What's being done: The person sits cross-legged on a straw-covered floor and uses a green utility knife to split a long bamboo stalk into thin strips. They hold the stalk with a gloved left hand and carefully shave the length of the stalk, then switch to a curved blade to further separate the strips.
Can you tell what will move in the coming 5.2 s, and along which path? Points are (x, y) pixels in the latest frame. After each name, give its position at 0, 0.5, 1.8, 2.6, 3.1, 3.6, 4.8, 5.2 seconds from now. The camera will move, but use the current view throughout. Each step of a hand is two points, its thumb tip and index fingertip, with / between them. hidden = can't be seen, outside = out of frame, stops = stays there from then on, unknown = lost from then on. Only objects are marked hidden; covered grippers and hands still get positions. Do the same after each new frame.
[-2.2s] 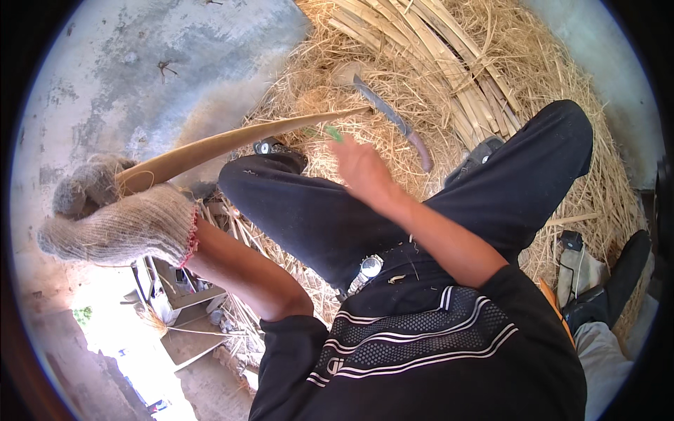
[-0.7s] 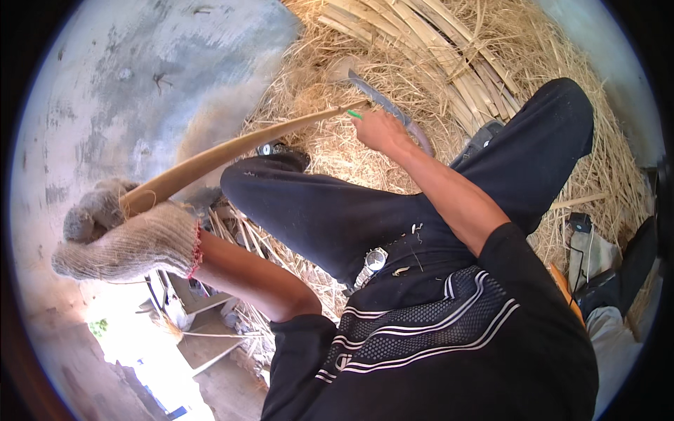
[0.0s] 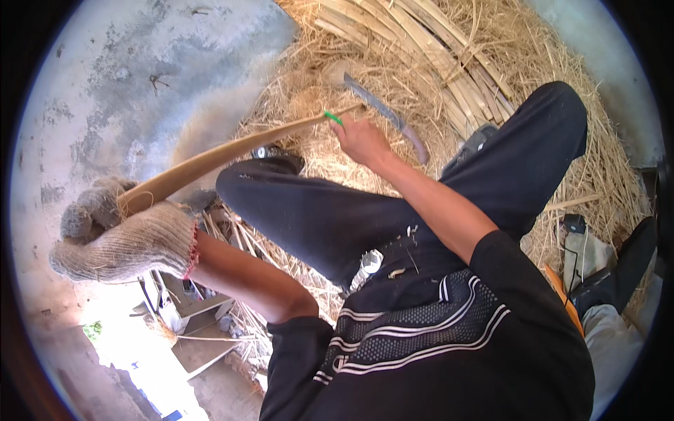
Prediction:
long bamboo strip: (242, 145) (243, 129) (234, 154) (237, 153) (227, 156) (222, 159) (224, 145) (231, 149)
green utility knife: (334, 118) (377, 96) (340, 123) (319, 128) (287, 141) (292, 160) (255, 152) (263, 158)
left hand: (54, 249)/(100, 224) (57, 233)/(83, 199) (58, 264)/(89, 216) (57, 262)/(86, 206) (61, 262)/(107, 242) (52, 242)/(102, 249) (68, 224)/(89, 213) (77, 239)/(100, 232)
right hand: (343, 127)/(350, 130) (368, 105)/(373, 111) (342, 135)/(353, 137) (346, 137)/(347, 134) (294, 156)/(310, 162) (298, 172)/(319, 174) (249, 179)/(276, 174) (269, 177)/(296, 177)

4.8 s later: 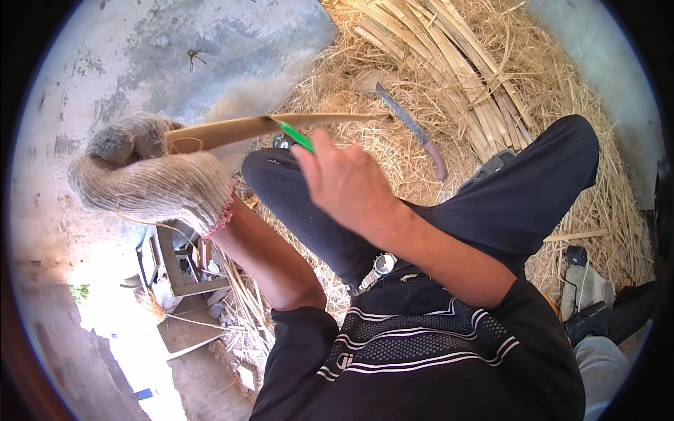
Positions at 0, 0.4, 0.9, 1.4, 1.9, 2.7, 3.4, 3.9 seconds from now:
long bamboo strip: (274, 123) (277, 130) (286, 123) (282, 132) (276, 135) (279, 122) (272, 134) (272, 143)
green utility knife: (298, 138) (302, 146) (373, 131) (373, 154) (341, 131) (379, 128) (393, 113) (387, 104)
left hand: (94, 165)/(121, 159) (97, 184)/(126, 182) (87, 176)/(122, 167) (98, 190)/(119, 163) (96, 194)/(110, 168) (90, 185)/(111, 158) (90, 194)/(107, 168) (90, 197)/(106, 173)
right hand: (289, 162)/(314, 162) (306, 165)/(329, 170) (370, 155)/(375, 155) (372, 161)/(385, 166) (348, 141)/(354, 149) (363, 135)/(374, 143) (377, 114)/(384, 129) (363, 113)/(370, 120)

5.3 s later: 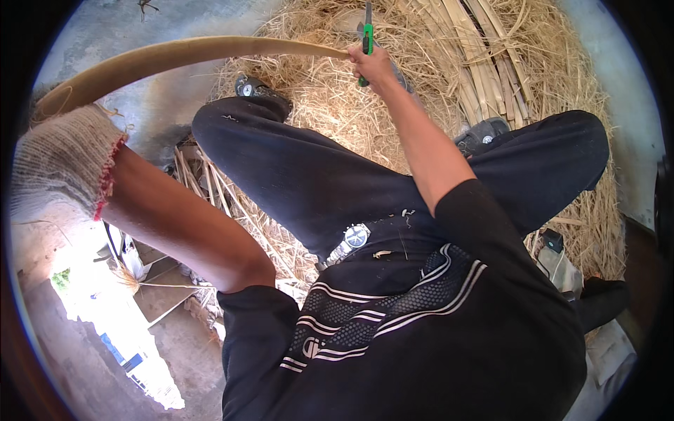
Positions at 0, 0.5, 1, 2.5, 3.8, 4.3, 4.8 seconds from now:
long bamboo strip: (211, 47) (212, 62) (211, 68) (206, 45) (214, 55) (226, 49) (217, 67)
green utility knife: (368, 40) (360, 42) (346, 50) (398, 43) (326, 68) (311, 74) (321, 83)
right hand: (348, 48)/(349, 56) (345, 52)/(349, 63) (344, 59)/(348, 61) (393, 48)/(400, 56) (335, 91)/(339, 84) (311, 86)/(323, 91) (325, 98)/(340, 98)

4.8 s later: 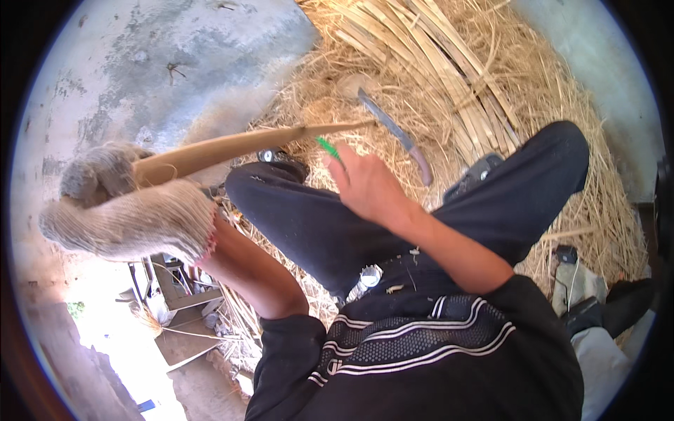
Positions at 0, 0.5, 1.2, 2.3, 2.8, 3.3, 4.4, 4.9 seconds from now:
long bamboo strip: (257, 140) (252, 147) (263, 170) (261, 157) (275, 162) (288, 174) (288, 154) (285, 163)
green utility knife: (329, 148) (300, 165) (317, 180) (299, 184) (295, 186) (273, 194) (354, 153) (322, 154)
left hand: (54, 200)/(99, 185) (51, 226)/(97, 208) (58, 251)/(117, 259) (55, 226)/(111, 235) (64, 242)/(119, 257) (66, 277)/(132, 281) (74, 269)/(107, 232) (80, 287)/(129, 257)
right hand: (332, 160)/(345, 160) (300, 190)/(314, 177) (321, 203)/(341, 200) (313, 189)/(308, 228) (304, 208)/(322, 204) (305, 214)/(326, 208) (344, 172)/(354, 172) (334, 171)/(338, 161)

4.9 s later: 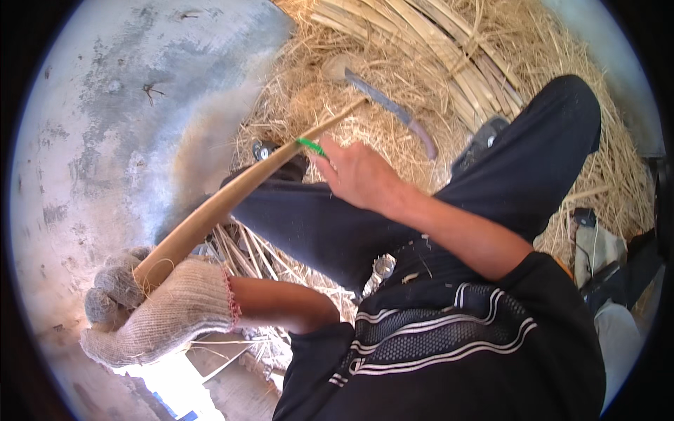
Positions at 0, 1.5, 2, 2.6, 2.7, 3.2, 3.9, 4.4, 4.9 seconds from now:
long bamboo strip: (259, 173) (277, 262) (293, 261) (301, 244) (294, 237) (262, 201) (259, 192) (250, 189) (264, 211)
green utility knife: (312, 146) (358, 186) (320, 254) (366, 198) (342, 215) (356, 161) (317, 174) (277, 216) (343, 159)
left hand: (88, 345)/(120, 309) outside/(203, 394) outside/(235, 388) outside/(223, 385) outside/(215, 378) (97, 367)/(136, 344) (83, 320)/(108, 293) (99, 336)/(90, 299) (122, 377)/(136, 328)
right hand: (328, 162)/(331, 151) (354, 212)/(370, 207) (339, 279)/(363, 271) (360, 235)/(379, 228) (350, 242)/(369, 232) (340, 199)/(359, 197) (306, 202)/(330, 194) (294, 228)/(321, 221) (339, 173)/(357, 176)

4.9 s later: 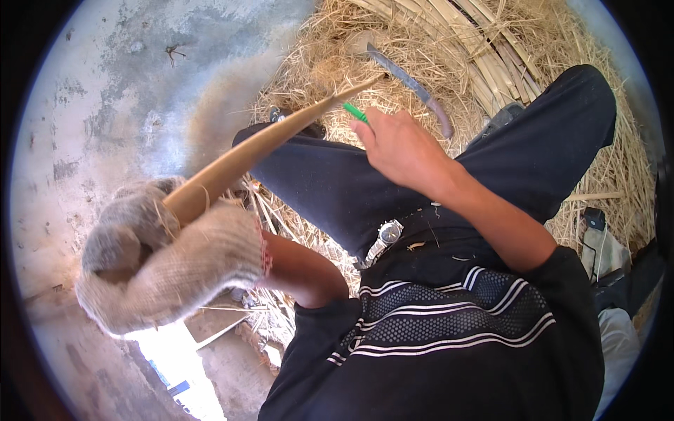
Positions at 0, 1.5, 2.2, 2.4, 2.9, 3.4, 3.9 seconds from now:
long bamboo strip: (274, 136) (272, 143) (162, 203) (196, 172) (185, 189) stops
green utility knife: (356, 114) (347, 136) (361, 99) (304, 157) (293, 171) (315, 134) (296, 154)
left hand: (100, 295)/(126, 240) (111, 308)/(155, 276) (113, 294)/(159, 259) (116, 261)/(145, 236) (127, 272)/(148, 241) (137, 271)/(146, 239) (160, 246)/(154, 217)
right hand: (351, 125)/(369, 133) (348, 150)/(367, 148) (362, 124)/(375, 116) (307, 179)/(309, 158) (299, 184)/(299, 168) (316, 153)/(325, 143) (295, 168)/(309, 160)

